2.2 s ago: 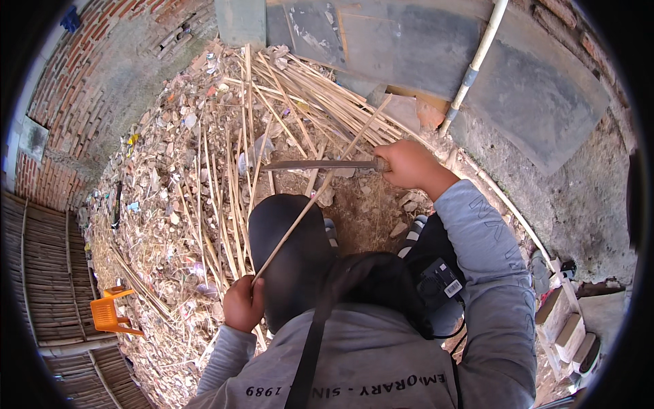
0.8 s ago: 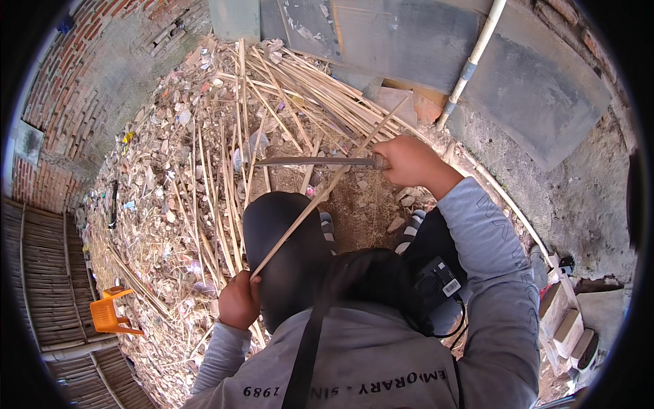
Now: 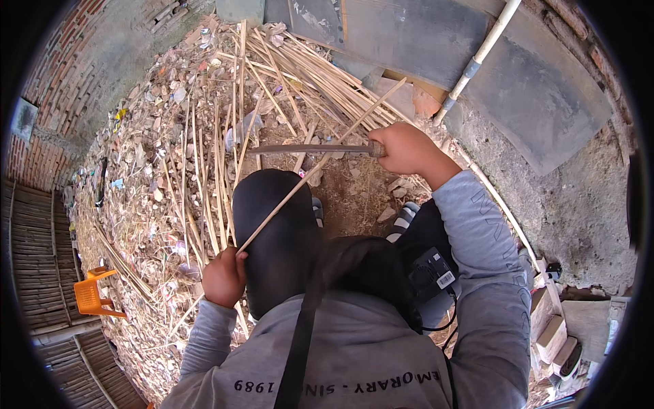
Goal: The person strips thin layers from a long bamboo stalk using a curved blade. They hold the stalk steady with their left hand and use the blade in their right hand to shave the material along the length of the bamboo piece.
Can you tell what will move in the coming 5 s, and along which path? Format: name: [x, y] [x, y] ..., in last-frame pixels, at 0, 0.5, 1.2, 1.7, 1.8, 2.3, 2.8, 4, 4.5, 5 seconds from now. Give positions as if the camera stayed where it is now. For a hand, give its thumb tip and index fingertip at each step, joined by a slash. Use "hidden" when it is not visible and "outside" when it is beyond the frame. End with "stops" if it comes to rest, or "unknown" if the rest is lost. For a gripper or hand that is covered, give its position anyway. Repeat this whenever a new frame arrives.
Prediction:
long knife with wooden handle: [323, 148] [366, 101] [327, 151] [334, 121] [342, 112] [323, 146] [327, 124] [351, 118] [329, 128] [329, 129]
right hand: [383, 154]/[379, 143] [403, 138]/[399, 127] [387, 157]/[383, 142] [382, 148]/[383, 137] [381, 145]/[383, 133] [380, 157]/[380, 144] [378, 153]/[379, 142] [394, 144]/[396, 137] [384, 153]/[379, 140] [383, 154]/[379, 144]

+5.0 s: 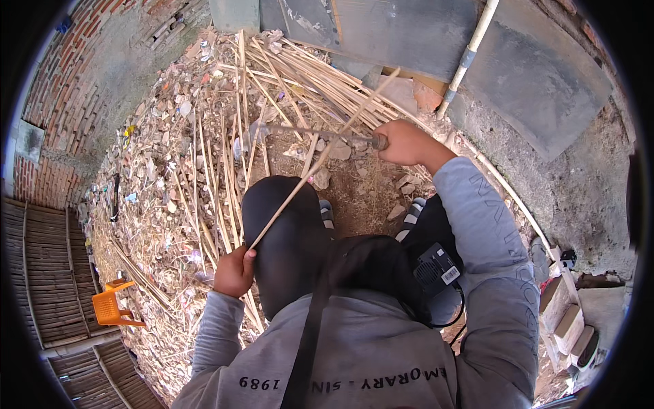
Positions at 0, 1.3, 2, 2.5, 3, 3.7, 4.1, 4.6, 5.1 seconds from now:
long thin bamboo strip: [314, 170] [313, 169] [310, 170] [314, 178] [310, 171] [321, 183] [320, 179] [321, 177] [315, 172]
long knife with wooden handle: [329, 134] [344, 114] [321, 146] [339, 131] [329, 129] [355, 118] [366, 101] [364, 102] [327, 145]
right hand: [384, 154]/[380, 144] [389, 147]/[388, 137] [382, 154]/[381, 142] [391, 154]/[387, 143] [379, 155]/[377, 144] [405, 143]/[396, 136] [407, 138]/[407, 127] [399, 135]/[400, 124] [380, 155]/[384, 140]

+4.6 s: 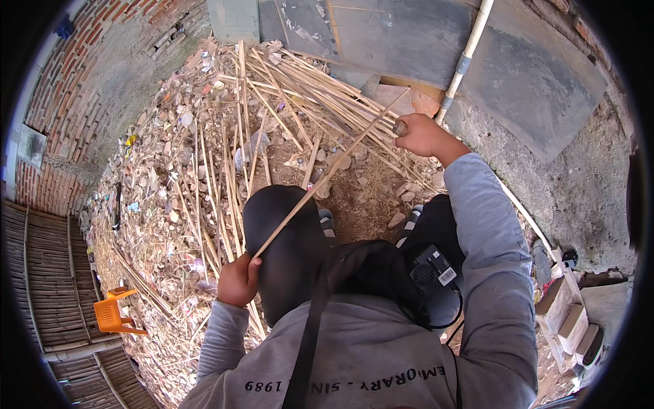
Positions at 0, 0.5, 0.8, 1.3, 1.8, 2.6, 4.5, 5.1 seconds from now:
long knife with wooden handle: [358, 110] [323, 154] [339, 94] [353, 88] [348, 96] [347, 99] [344, 108] [335, 109]
left hand: [257, 257]/[248, 271] [256, 258]/[250, 271] [258, 259]/[249, 269] [216, 269]/[182, 230] unknown
right hand: [393, 142]/[394, 131] [375, 162]/[379, 147] [364, 146]/[361, 130] [370, 142]/[367, 134] [368, 147]/[368, 139] [367, 147]/[366, 140] [368, 150]/[365, 139] [362, 149]/[362, 137]

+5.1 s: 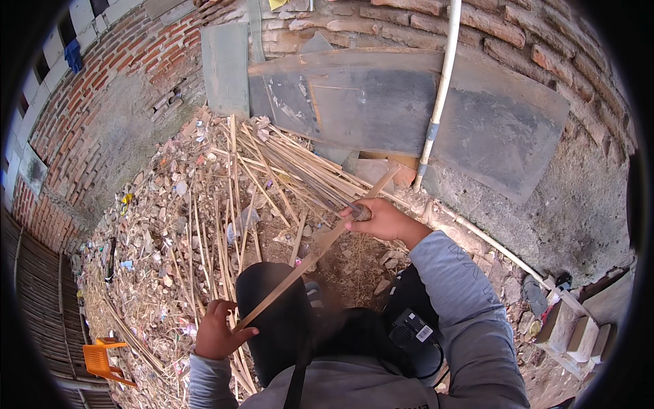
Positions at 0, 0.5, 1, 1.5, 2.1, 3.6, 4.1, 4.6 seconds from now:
long thin bamboo strip: [310, 260] [321, 243] [314, 226] [298, 232] [312, 217] [316, 243] [315, 242] [297, 233]
long knife with wooden handle: [322, 191] [324, 195] [316, 185] [321, 200] [337, 167] [353, 171] [341, 162] [309, 206]
left hand: [256, 332]/[233, 307] [248, 298]/[241, 300] [238, 296]/[233, 305] [243, 302]/[239, 310] [252, 290]/[248, 298] [409, 338]/[418, 328] [258, 316]/[233, 298] [246, 311]/[242, 323]
right hand: [347, 227]/[346, 215] [353, 227]/[353, 208] [350, 215]/[360, 176] [364, 225]/[366, 210] [349, 226]/[346, 213] [356, 218]/[351, 208] [352, 219]/[349, 207] [355, 225]/[358, 211]

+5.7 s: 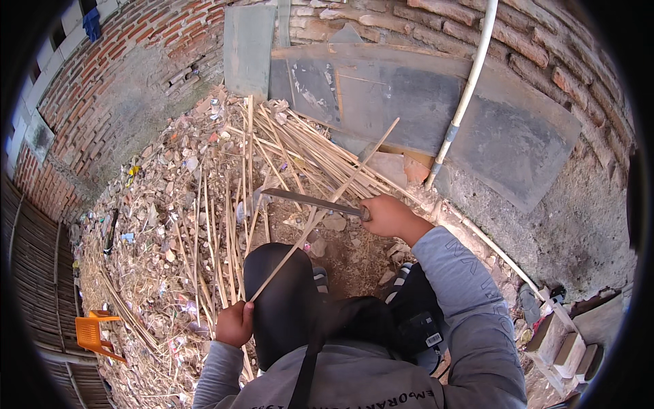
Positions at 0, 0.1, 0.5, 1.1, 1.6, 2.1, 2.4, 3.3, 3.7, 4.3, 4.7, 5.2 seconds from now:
long thin bamboo strip: [311, 227] [307, 234] [307, 234] [325, 234] [320, 235] [315, 230] [310, 223] [313, 231] [309, 223] [305, 221] [301, 227] [308, 228]
long knife with wooden handle: [322, 203] [312, 226] [318, 215] [358, 179] [347, 191] [324, 208] [322, 199] [326, 202] [322, 201] [334, 192] [330, 204] [328, 194]
left hand: [251, 302]/[245, 316] [247, 304]/[241, 318] [249, 304]/[242, 316] [249, 298]/[240, 309] [253, 301]/[244, 310] [251, 302]/[243, 313] [251, 299]/[243, 311] [254, 302]/[245, 314] [251, 303]/[245, 316] [249, 306]/[245, 320] [242, 314]/[237, 324] [253, 309]/[246, 318]
right hand: [364, 221]/[365, 211] [362, 230]/[360, 219] [366, 223]/[364, 214] [393, 203]/[393, 197] [385, 210]/[387, 204] [371, 223]/[370, 213] [366, 222]/[366, 215] [371, 221]/[373, 211] [362, 225]/[364, 215] [374, 213]/[377, 200] [376, 214]/[382, 203] [374, 214]/[373, 203]

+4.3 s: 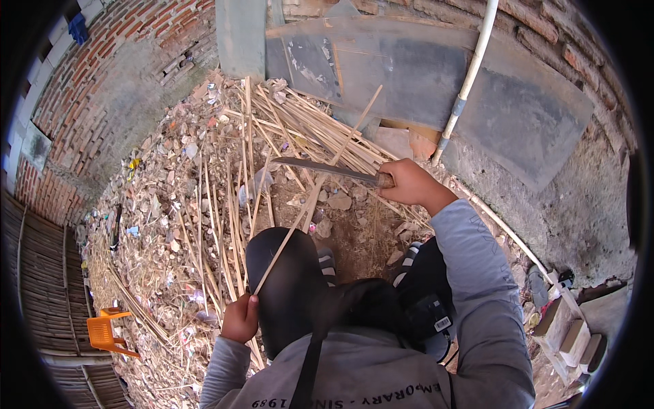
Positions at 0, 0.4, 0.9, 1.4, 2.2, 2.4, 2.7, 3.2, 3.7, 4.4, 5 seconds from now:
long thin bamboo strip: [309, 202] [304, 209] [311, 210] [299, 199] [307, 211] [312, 216] [311, 215] [308, 211] [305, 210] [309, 213] [310, 208]
long knife with wooden handle: [337, 171] [333, 184] [331, 174] [305, 195] [314, 188] [329, 173] [305, 225] [328, 172] [328, 172] [310, 212] [330, 171]
left hand: [254, 294]/[251, 308] [247, 302]/[243, 313] [257, 298]/[252, 307] [255, 295]/[250, 305] [258, 302]/[254, 313] [260, 303]/[255, 313] [258, 304]/[254, 314] [256, 309]/[253, 319] [253, 309]/[251, 321] [250, 309]/[248, 322] [250, 300]/[248, 312]
right hand: [381, 192]/[383, 178] [383, 193]/[388, 181] [381, 192]/[379, 181] [365, 204]/[362, 192] [369, 201]/[366, 189] [378, 198]/[373, 187] [366, 212]/[359, 200] [376, 194]/[372, 182] [379, 192]/[374, 179] [371, 206]/[364, 196] [380, 186]/[376, 176]

